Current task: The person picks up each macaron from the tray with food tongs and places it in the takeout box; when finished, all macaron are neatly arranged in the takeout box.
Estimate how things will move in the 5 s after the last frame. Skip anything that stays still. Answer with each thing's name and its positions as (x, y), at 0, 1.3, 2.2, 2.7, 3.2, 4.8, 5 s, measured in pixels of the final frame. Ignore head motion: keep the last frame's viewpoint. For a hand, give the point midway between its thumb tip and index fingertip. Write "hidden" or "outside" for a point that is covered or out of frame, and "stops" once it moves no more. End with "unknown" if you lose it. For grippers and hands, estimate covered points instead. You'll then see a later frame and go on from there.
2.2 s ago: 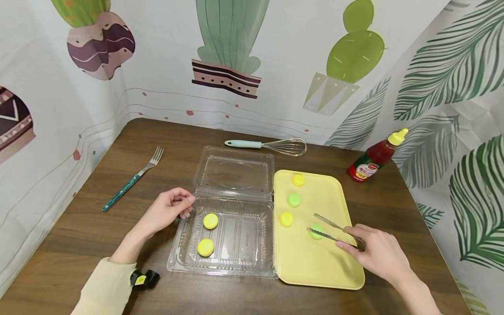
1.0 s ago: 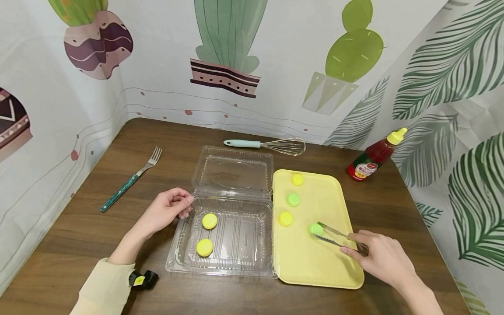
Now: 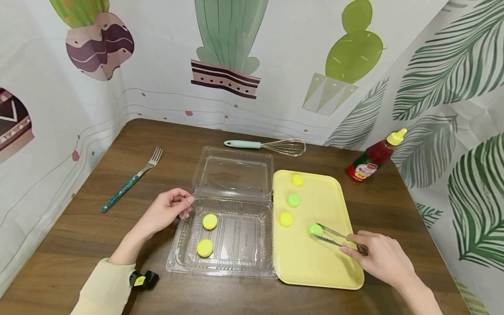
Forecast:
metal food tongs: (340, 239) (335, 227) (317, 216) (306, 212) (294, 212) (262, 217) (260, 218)
green macaron: (316, 231) (310, 219) (292, 209) (281, 207) (268, 209) (239, 219) (236, 219)
right hand: (345, 249) (341, 234) (324, 221) (313, 217) (300, 216) (267, 220) (265, 221)

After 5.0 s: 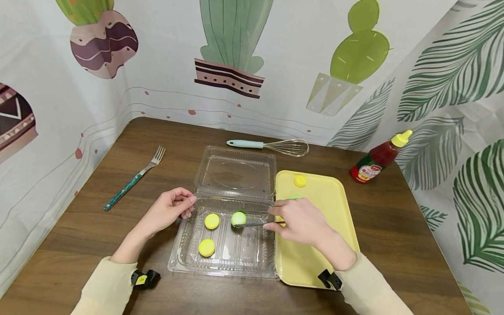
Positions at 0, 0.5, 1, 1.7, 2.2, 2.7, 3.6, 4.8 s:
metal food tongs: (262, 219) (256, 222) (255, 221) (255, 222) (255, 221) (256, 221) (263, 216) (297, 209)
right hand: (267, 222) (263, 225) (263, 226) (262, 226) (262, 227) (263, 227) (269, 219) (299, 214)

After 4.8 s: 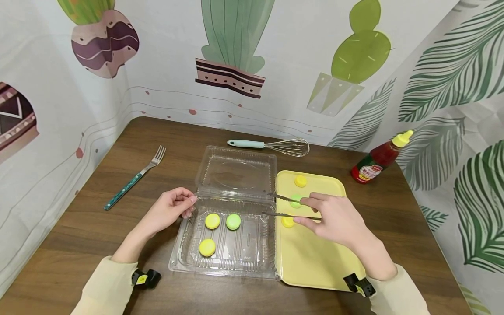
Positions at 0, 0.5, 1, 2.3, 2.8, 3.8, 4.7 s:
metal food tongs: (298, 209) (306, 211) (314, 213) (314, 225) (314, 225) (314, 225) (316, 220)
right hand: (300, 214) (311, 215) (319, 219) (317, 232) (317, 232) (317, 232) (321, 229)

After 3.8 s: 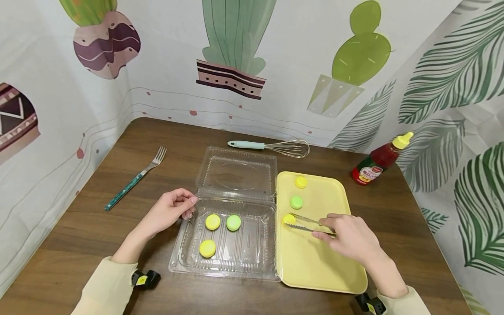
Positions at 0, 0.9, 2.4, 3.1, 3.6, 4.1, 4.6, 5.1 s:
metal food tongs: (314, 226) (316, 221) (300, 210) (279, 216) (267, 224) (260, 232) (255, 239) (253, 243)
yellow macaron: (290, 220) (292, 216) (273, 206) (253, 214) (242, 225) (236, 233) (231, 242) (230, 247)
right hand: (318, 234) (322, 230) (306, 216) (285, 221) (274, 230) (266, 235) (264, 244) (263, 249)

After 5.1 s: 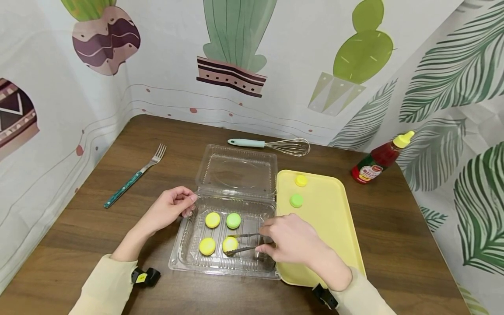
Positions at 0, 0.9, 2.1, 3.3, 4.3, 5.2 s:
metal food tongs: (254, 242) (254, 242) (259, 238) (297, 203) (320, 189) (317, 198)
right hand: (263, 247) (263, 249) (264, 241) (301, 207) (324, 193) (322, 201)

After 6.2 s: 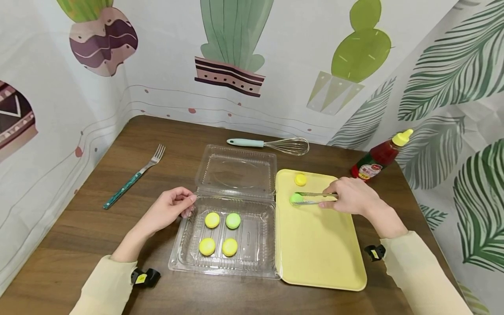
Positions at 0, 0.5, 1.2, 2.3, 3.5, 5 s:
metal food tongs: (317, 199) (318, 199) (319, 199) (307, 200) (279, 216) (272, 220)
green macaron: (296, 199) (296, 199) (297, 198) (282, 201) (257, 220) (252, 223)
right hand: (323, 203) (323, 202) (324, 202) (314, 204) (289, 222) (282, 227)

